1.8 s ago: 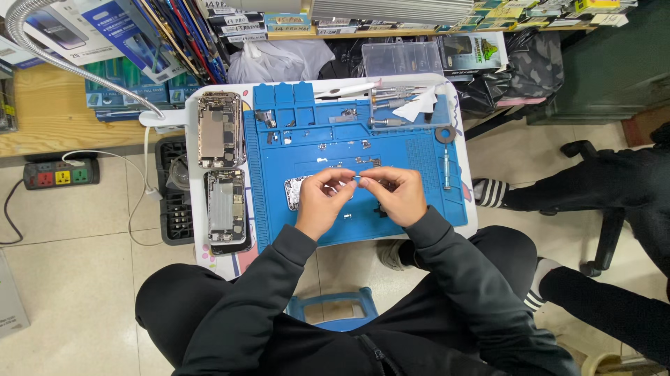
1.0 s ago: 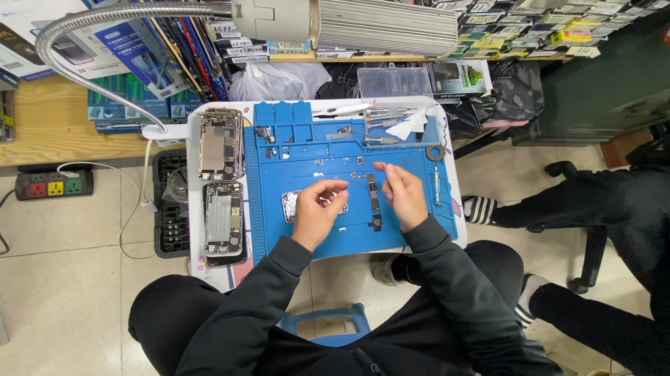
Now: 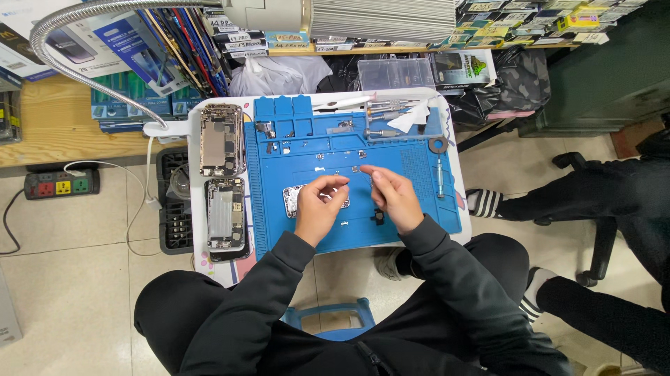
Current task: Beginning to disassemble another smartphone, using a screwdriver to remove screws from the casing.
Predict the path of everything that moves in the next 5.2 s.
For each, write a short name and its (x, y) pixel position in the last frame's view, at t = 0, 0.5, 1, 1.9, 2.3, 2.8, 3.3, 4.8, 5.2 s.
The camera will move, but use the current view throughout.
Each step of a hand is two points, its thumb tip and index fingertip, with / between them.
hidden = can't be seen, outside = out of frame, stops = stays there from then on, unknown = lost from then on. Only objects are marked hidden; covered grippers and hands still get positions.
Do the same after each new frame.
metal tweezers: hidden hidden hidden (374, 173) (364, 182) (363, 186) stops
right hand: (376, 173)/(361, 168) (432, 145)/(417, 136) (411, 150)/(398, 144) (372, 176)/(367, 171) (362, 184)/(355, 178) (360, 188)/(354, 185) stops

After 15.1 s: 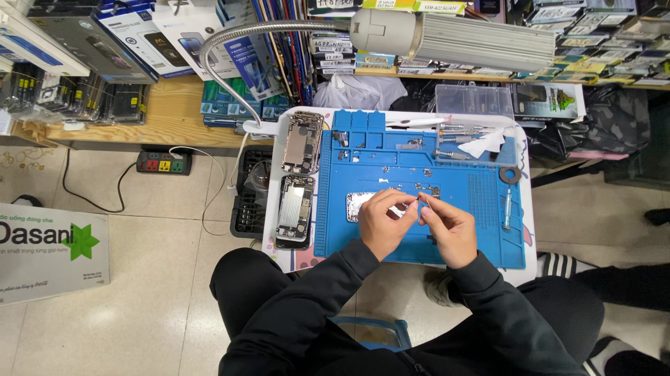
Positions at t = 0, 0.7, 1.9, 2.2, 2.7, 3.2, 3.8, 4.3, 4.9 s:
small dark flex cable part: (418, 198) (416, 197) (421, 202) (421, 203) (420, 206) (423, 203) (428, 210) (426, 204) (426, 205)
metal tweezers: (430, 207) (427, 209) (430, 213) (432, 217) (428, 214) (435, 215) (443, 220) (444, 215) (442, 215)
left hand: (414, 201)/(415, 201) (414, 200)/(416, 198) (418, 203)/(421, 202) (418, 204)/(420, 204) (415, 205)/(419, 206) (417, 205)/(421, 205) (426, 210)/(429, 208) (422, 206)/(424, 205) (422, 207)/(424, 207)
right hand: (423, 209)/(421, 194) (421, 210)/(417, 193) (426, 213)/(421, 208) (427, 213)/(424, 214) (420, 214)/(417, 214) (426, 209)/(422, 210) (431, 216)/(428, 215) (435, 209)/(433, 205) (430, 208)/(430, 202)

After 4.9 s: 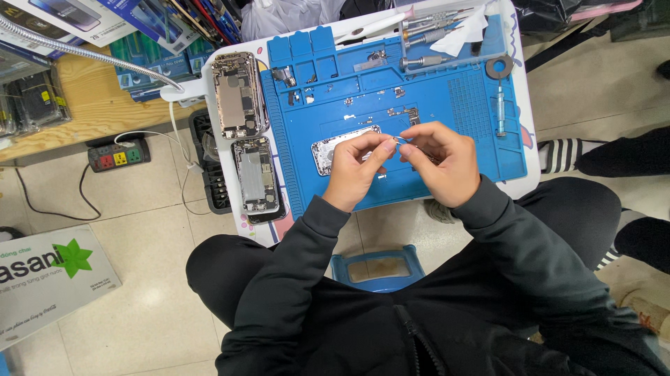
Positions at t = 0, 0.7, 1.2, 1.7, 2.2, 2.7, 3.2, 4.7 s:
small dark flex cable part: (398, 139) (384, 132) (389, 137) (390, 138) (389, 138) (391, 139) (395, 141) (403, 153)
metal tweezers: (419, 147) (412, 152) (406, 151) (405, 152) (404, 153) (405, 152) (406, 152) (431, 172)
left hand: (394, 143)/(397, 141) (377, 137)/(392, 134) (380, 141)/(397, 138) (381, 140)/(396, 139) (382, 140)/(395, 137) (384, 142)/(395, 136) (389, 143)/(397, 139) (395, 153)/(401, 155)
right hand: (403, 143)/(401, 135) (405, 148)/(398, 143) (402, 149)/(394, 144) (404, 149)/(397, 145) (402, 150)/(394, 144) (403, 147)/(392, 142) (404, 146)/(393, 145) (413, 151)/(405, 160)

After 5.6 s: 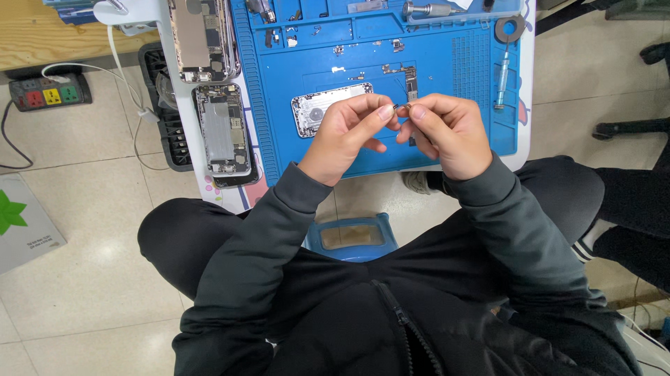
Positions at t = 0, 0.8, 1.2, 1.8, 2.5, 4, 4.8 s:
metal tweezers: (425, 135) (430, 137) (428, 138) (427, 137) (427, 138) (427, 124) (432, 106)

